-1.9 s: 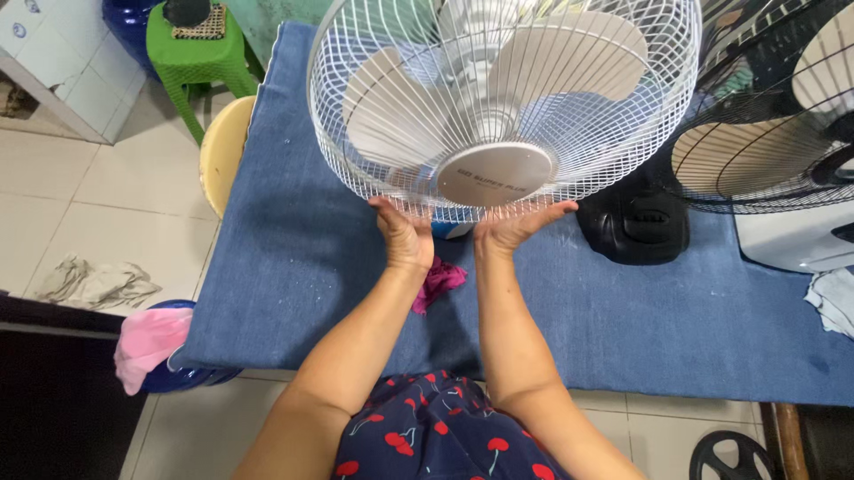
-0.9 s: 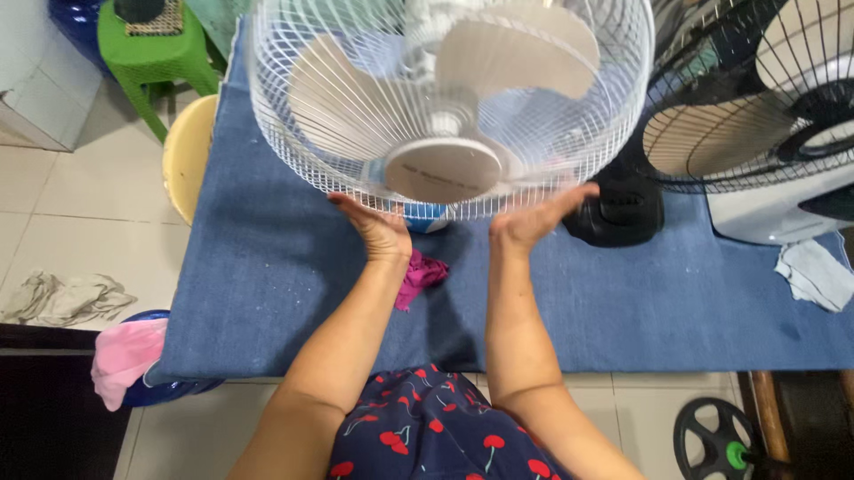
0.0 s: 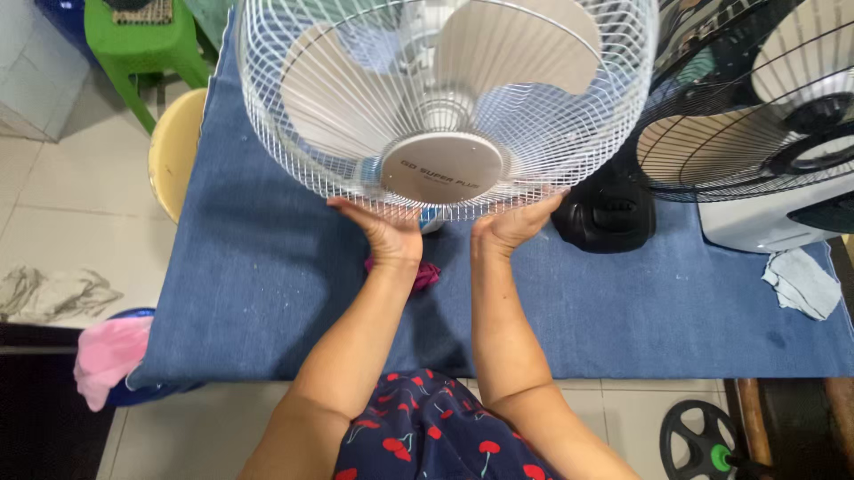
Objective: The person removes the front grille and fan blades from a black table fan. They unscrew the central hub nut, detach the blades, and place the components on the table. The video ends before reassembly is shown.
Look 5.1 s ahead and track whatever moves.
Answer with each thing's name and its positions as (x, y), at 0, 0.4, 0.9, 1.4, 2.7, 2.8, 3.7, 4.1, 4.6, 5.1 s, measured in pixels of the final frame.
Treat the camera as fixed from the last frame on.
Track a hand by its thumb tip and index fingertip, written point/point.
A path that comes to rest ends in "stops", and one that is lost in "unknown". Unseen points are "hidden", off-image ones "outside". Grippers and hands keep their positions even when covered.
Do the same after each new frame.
white table fan with blue base: (443, 117) (440, 116) (445, 124) (458, 130) (452, 169) (452, 167) (464, 166) (460, 170) (457, 177) (447, 153)
left hand: (331, 212)/(362, 170) (331, 215)/(363, 168) (338, 217)/(368, 172) (282, 163)/(253, 74) (448, 132)/outside (455, 130)/outside (449, 161)/outside (451, 148)/outside (485, 136)/outside (383, 180)/(269, 45)
right hand: (563, 195)/(549, 172) (605, 142)/(587, 100) (630, 162)/(592, 111) (657, 153)/(670, 47) (488, 91)/outside (481, 89)/outside outside (487, 79)/outside (474, 76)/outside (485, 32)/outside

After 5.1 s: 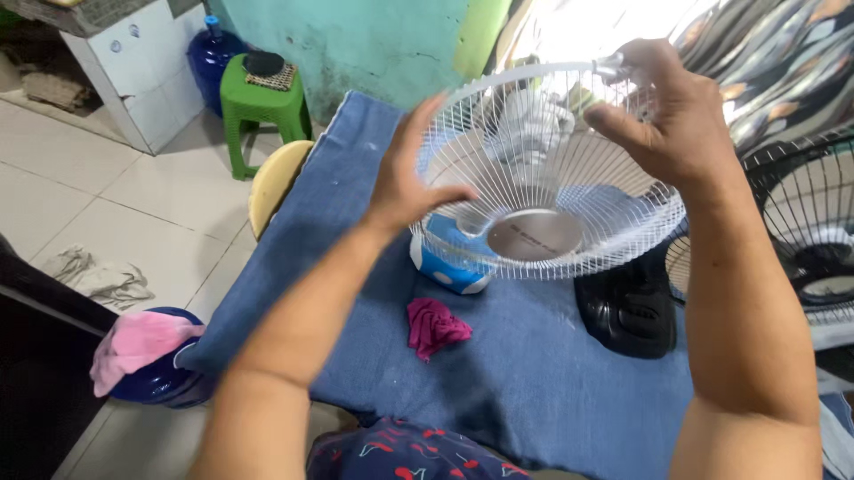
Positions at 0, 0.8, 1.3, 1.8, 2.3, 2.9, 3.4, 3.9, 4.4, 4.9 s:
white table fan with blue base: (534, 189) (542, 195) (545, 199) (529, 188) (514, 182) (497, 183) (501, 179) (507, 178) (524, 178) (502, 177)
left hand: (479, 200)/(438, 96) (415, 200)/(401, 176) (406, 219)/(406, 204) (380, 215)/(403, 195) (398, 213)/(417, 193) (375, 258)/(401, 213) (382, 243)/(403, 205) (398, 237)/(401, 210) (417, 223)/(393, 187) (410, 227)/(398, 194)
right hand: (582, 114)/(619, 62) (672, 179)/(688, 119) (680, 219)/(703, 153) (651, 265)/(658, 202) (644, 246)/(639, 199) (635, 210)/(601, 164) (631, 214)/(597, 174) (631, 206)/(598, 173) (654, 197)/(626, 158) (617, 214)/(583, 186)

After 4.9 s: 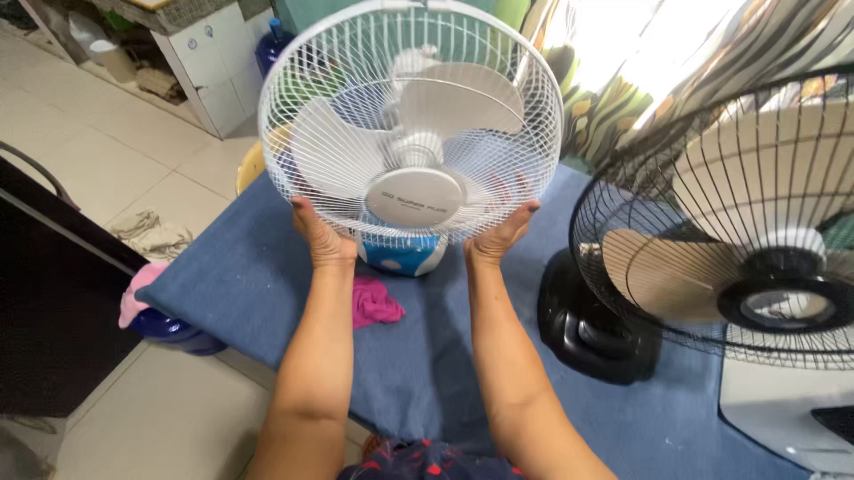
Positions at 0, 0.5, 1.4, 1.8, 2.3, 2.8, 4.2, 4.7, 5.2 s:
white table fan with blue base: (414, 155) (420, 137) (398, 148) stops
magenta cloth: (374, 303) (374, 303) (390, 308) (422, 343) (604, 446) outside hidden outside outside
black front fan grille: (785, 304) (785, 304) (785, 304) (785, 304) (785, 304) (785, 304) (760, 298) (723, 285) (721, 294)
left hand: (294, 198)/(312, 168) (299, 183)/(315, 151) (381, 266)/(366, 259) (416, 344)/(415, 335) (541, 374)/(546, 375) (667, 426)/(661, 415) (661, 323)/(639, 286) (628, 328)/(617, 285) (621, 325)/(604, 279)
right hand: (539, 205)/(521, 174) (543, 197)/(525, 172) (545, 223)/(527, 194) (553, 279)/(529, 262) (565, 380)/(550, 369) (732, 445)/(724, 440) outside/(813, 341) (849, 369)/(763, 328) outside/(826, 309)

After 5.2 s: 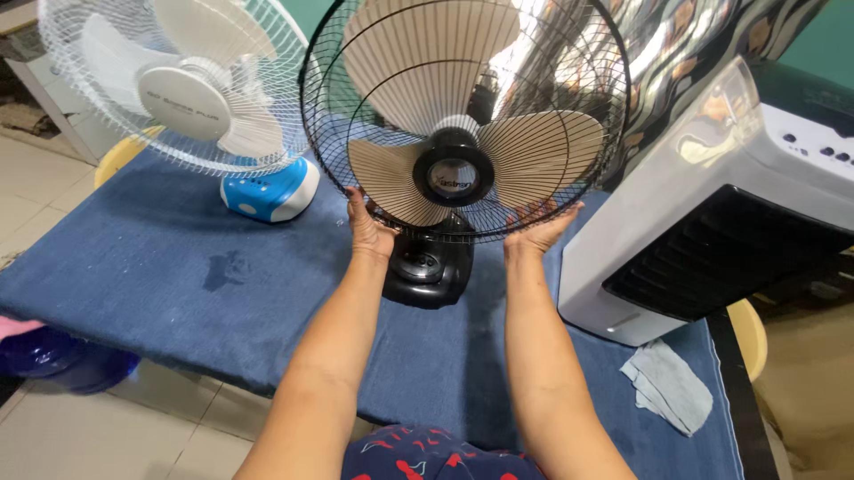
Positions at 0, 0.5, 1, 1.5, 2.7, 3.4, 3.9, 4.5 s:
black front fan grille: (452, 175) (463, 163) (466, 148) (456, 151) (462, 152) (465, 156) (465, 157) (460, 164)
left hand: (349, 191)/(369, 177) (358, 186)/(366, 181) (351, 177)/(358, 175) (324, 91)/(314, 93) (343, 183)/(373, 196) (303, 89)/(321, 94) (304, 47)/(311, 58) (298, 55)/(306, 64)
right hand: (583, 208)/(549, 185) (582, 178)/(559, 159) (614, 155)/(591, 137) (607, 32)/(614, 24) (641, 71)/(625, 88) (638, 72)/(623, 93) (636, 73)/(632, 72) (640, 89)/(622, 109)

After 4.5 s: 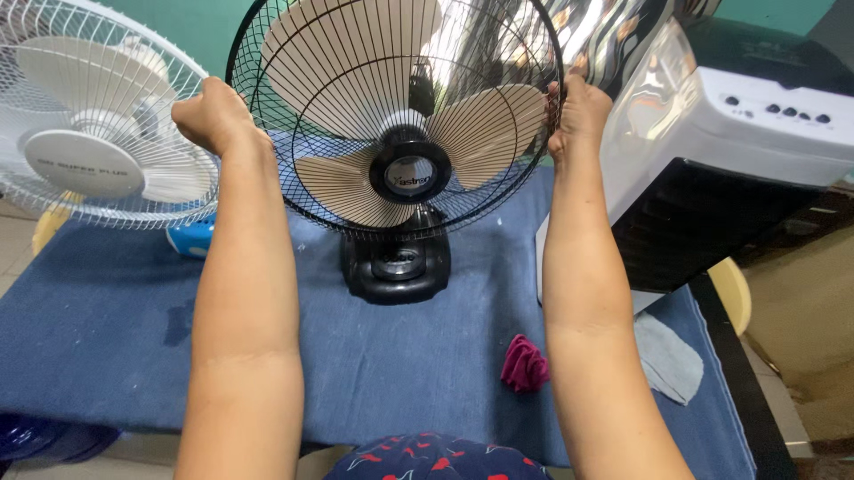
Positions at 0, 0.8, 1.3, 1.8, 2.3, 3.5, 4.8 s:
black front fan grille: (410, 173) (417, 170) (418, 167) (421, 166) (424, 163) (418, 170) (412, 168)
left hand: (214, 88)/(224, 96) (257, 185)/(277, 174) (318, 225)/(335, 214) (331, 222)/(350, 221) (338, 212)/(358, 204) (331, 212)/(349, 198) (302, 203)/(320, 198)
right hand: (577, 67)/(562, 89) (561, 147)/(532, 135) (521, 190)/(491, 179) (499, 202)/(475, 206) (486, 212)/(481, 212) (475, 215)/(467, 213) (513, 183)/(482, 189)

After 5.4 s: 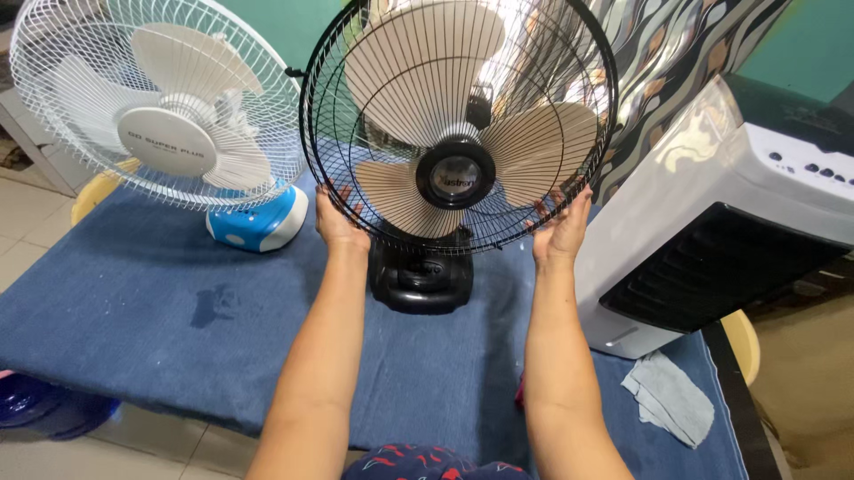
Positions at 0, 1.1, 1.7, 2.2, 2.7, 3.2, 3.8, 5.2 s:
white table fan with blue base: (184, 120) (184, 120) (184, 120) (184, 120) (184, 120) (184, 120) (184, 120) (174, 81)
black front fan grille: (455, 175) (447, 218) (354, 289) (304, 293) (282, 287) (271, 329) (268, 307) (208, 265)
left hand: (319, 186)/(331, 179) (309, 225)/(319, 214) (226, 294)/(249, 286) (165, 296)/(192, 292) (139, 254)/(150, 281) (151, 295)/(167, 323) (208, 239)/(184, 240) (241, 173)/(210, 147)
right hand: (593, 188)/(583, 170) (597, 231)/(591, 206) (514, 301)/(481, 297) (464, 293)/(438, 315) (426, 318)/(400, 344) (396, 340)/(376, 365) (360, 294)/(356, 318) (301, 235)/(299, 254)

